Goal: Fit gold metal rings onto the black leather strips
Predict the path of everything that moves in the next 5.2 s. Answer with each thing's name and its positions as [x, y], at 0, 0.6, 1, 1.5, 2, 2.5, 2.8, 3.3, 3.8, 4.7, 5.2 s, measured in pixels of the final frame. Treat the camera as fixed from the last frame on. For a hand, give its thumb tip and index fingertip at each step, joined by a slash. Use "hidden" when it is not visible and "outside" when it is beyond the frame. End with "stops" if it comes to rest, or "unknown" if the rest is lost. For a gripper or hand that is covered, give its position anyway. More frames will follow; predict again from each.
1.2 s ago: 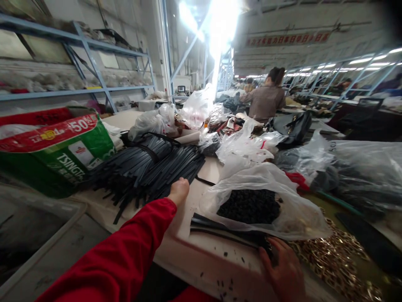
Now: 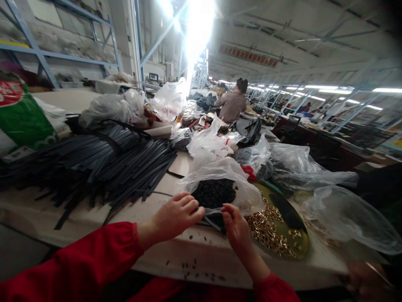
black leather strip: [202, 218] [188, 242] [186, 267] [202, 240] [206, 244] [209, 252] [211, 254] [218, 248] [217, 236] [207, 233] [202, 224]
gold metal buckle ring: hidden hidden hidden hidden hidden hidden hidden hidden [261, 215] [214, 230] [212, 232]
small black leather loop: hidden [225, 196] [223, 230] [223, 234] [215, 243] [220, 250] [220, 252] [216, 248] hidden hidden hidden
left hand: [196, 218]/[202, 214] [204, 225]/[209, 223] [209, 246]/[217, 242] [202, 240]/[202, 251] [209, 243]/[203, 253] [209, 255]/[203, 268] [209, 261]/[215, 262] [218, 251]/[222, 244] [221, 241]/[216, 250] [211, 235]/[210, 235] [212, 229]/[208, 233]
right hand: [224, 215]/[222, 207] [224, 196]/[222, 191] [225, 227]/[226, 224] [225, 238]/[225, 234] [217, 245]/[216, 247] [221, 251]/[219, 247] [221, 253]/[222, 240] [224, 246]/[219, 245] [260, 214]/[261, 217] [215, 232]/[214, 229] [216, 232]/[211, 231]

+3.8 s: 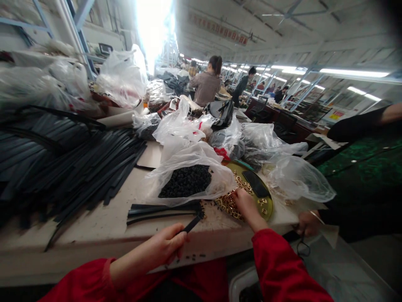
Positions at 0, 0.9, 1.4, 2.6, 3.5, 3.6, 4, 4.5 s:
black leather strip: [187, 229] [176, 230] [171, 221] [171, 245] [178, 248] [177, 249] [175, 243] [177, 225]
gold metal buckle ring: [233, 195] [182, 225] [180, 227] [179, 239] [175, 247] [174, 248] [172, 241] hidden
left hand: [191, 234]/[187, 244] [180, 230]/[180, 230] [181, 224]/[179, 229] [176, 248]/[176, 261] [175, 257]/[174, 258] [175, 258]/[173, 259] [173, 249]/[168, 253] [176, 228]/[179, 232]
right hand: [232, 194]/[233, 197] [183, 227]/[183, 223] [184, 227]/[181, 226] [183, 239]/[185, 237] [177, 255]/[179, 252] [176, 254]/[178, 253] [177, 250]/[179, 249] [193, 202]/[191, 204]

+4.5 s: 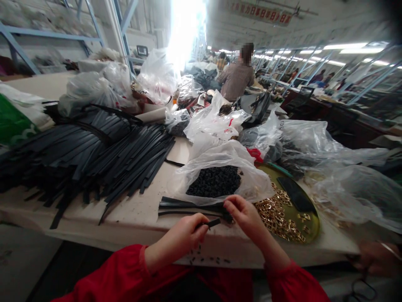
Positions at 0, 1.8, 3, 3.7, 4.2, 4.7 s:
black leather strip: [209, 224] [210, 237] [214, 247] [203, 242] [211, 250] [211, 270]
gold metal buckle ring: hidden hidden [212, 245] [215, 244] [221, 255] [229, 268]
small black leather loop: hidden hidden [218, 248] [209, 244] [212, 250] [213, 273]
right hand: [225, 203]/[222, 204] [223, 236]/[221, 236] [232, 247]/[220, 245] [214, 247]/[218, 251] [215, 244]/[215, 248] [217, 266]/[216, 268]

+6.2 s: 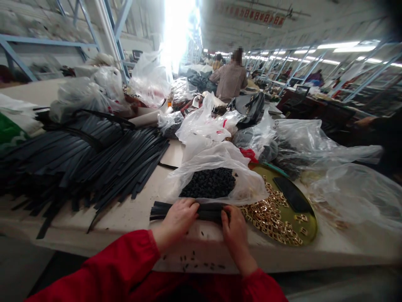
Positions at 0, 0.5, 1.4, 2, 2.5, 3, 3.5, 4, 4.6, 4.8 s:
black leather strip: [200, 211] [190, 216] hidden hidden hidden hidden hidden hidden hidden hidden
black leather strip: hidden [144, 166] [167, 266] [178, 242] [205, 209] [209, 224] [211, 238] [215, 227] [216, 212] [209, 220]
gold metal buckle ring: hidden hidden hidden hidden hidden hidden hidden [253, 206] [229, 212] [219, 219]
small black leather loop: hidden hidden [226, 183] [219, 198] [216, 207] [214, 223] [208, 238] hidden hidden hidden
left hand: [198, 217]/[199, 213] [147, 181]/[145, 181] [192, 237]/[196, 211] [200, 218]/[207, 205] [207, 210]/[209, 221] [206, 226]/[205, 238] [211, 244]/[215, 229] [216, 230]/[215, 239] [225, 219]/[224, 218] [215, 223]/[214, 226]
right hand: [226, 214]/[225, 212] [223, 221]/[226, 211] [226, 185]/[225, 183] [219, 194]/[219, 193] [220, 207]/[219, 203] [215, 225]/[216, 221] [214, 243]/[209, 238] [255, 207]/[258, 209] [228, 217]/[227, 218] [217, 223]/[216, 221]

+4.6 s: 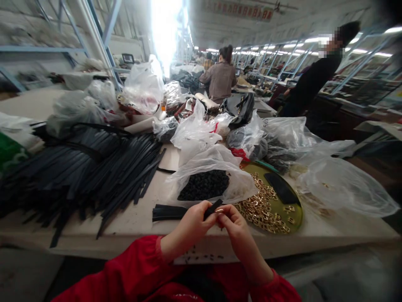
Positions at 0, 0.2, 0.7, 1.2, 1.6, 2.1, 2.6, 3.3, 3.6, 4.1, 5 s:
black leather strip: [209, 211] [203, 219] [192, 228] [193, 219] [200, 218] [201, 229] [205, 236] [202, 231] [202, 229] [204, 235] [191, 218]
gold metal buckle ring: [219, 211] [211, 217] [204, 235] [201, 225] [204, 221] [213, 223] [203, 239] [201, 231] [199, 228] [199, 232] hidden
left hand: [217, 217]/[216, 216] [208, 221]/[207, 223] [202, 235]/[201, 237] [197, 224]/[198, 227] [199, 222]/[198, 229] [202, 232]/[201, 239] [201, 241]/[198, 244] [199, 236]/[196, 242] [198, 231]/[196, 238] [196, 236]/[195, 242] [196, 216]/[198, 220]
right hand: [218, 215]/[218, 215] [209, 220]/[209, 219] [203, 236]/[203, 231] [199, 234]/[200, 220] [205, 222]/[207, 219] [212, 224]/[216, 221] [210, 234]/[205, 238] [206, 229]/[206, 235] [208, 222]/[207, 231] [201, 236]/[202, 237] [214, 187]/[214, 185]

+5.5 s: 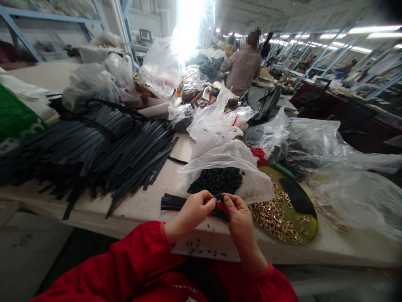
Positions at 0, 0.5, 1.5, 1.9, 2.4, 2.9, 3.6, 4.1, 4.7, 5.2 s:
black leather strip: [210, 201] [212, 215] [211, 217] [210, 221] [209, 236] [208, 239] [209, 238] [211, 255] [215, 251] [205, 207]
gold metal buckle ring: hidden hidden hidden [212, 222] [214, 239] hidden hidden hidden hidden hidden
small black leather loop: [220, 197] [221, 212] [217, 215] [218, 219] [216, 245] [213, 241] [211, 238] [213, 255] hidden hidden
left hand: [216, 200]/[214, 207] [215, 218]/[213, 224] [215, 217]/[217, 223] [210, 226]/[215, 216] [213, 241]/[209, 229] [211, 242]/[211, 244] [211, 242]/[216, 245] [211, 258]/[202, 274] [216, 260]/[212, 270] [201, 204]/[200, 202]
right hand: [226, 197]/[223, 196] [225, 215]/[226, 207] [220, 217]/[215, 215] [219, 222]/[219, 223] [219, 240]/[212, 235] [218, 233]/[224, 240] [214, 238]/[216, 240] [219, 248]/[214, 245] [221, 253]/[214, 246] [222, 205]/[224, 200]

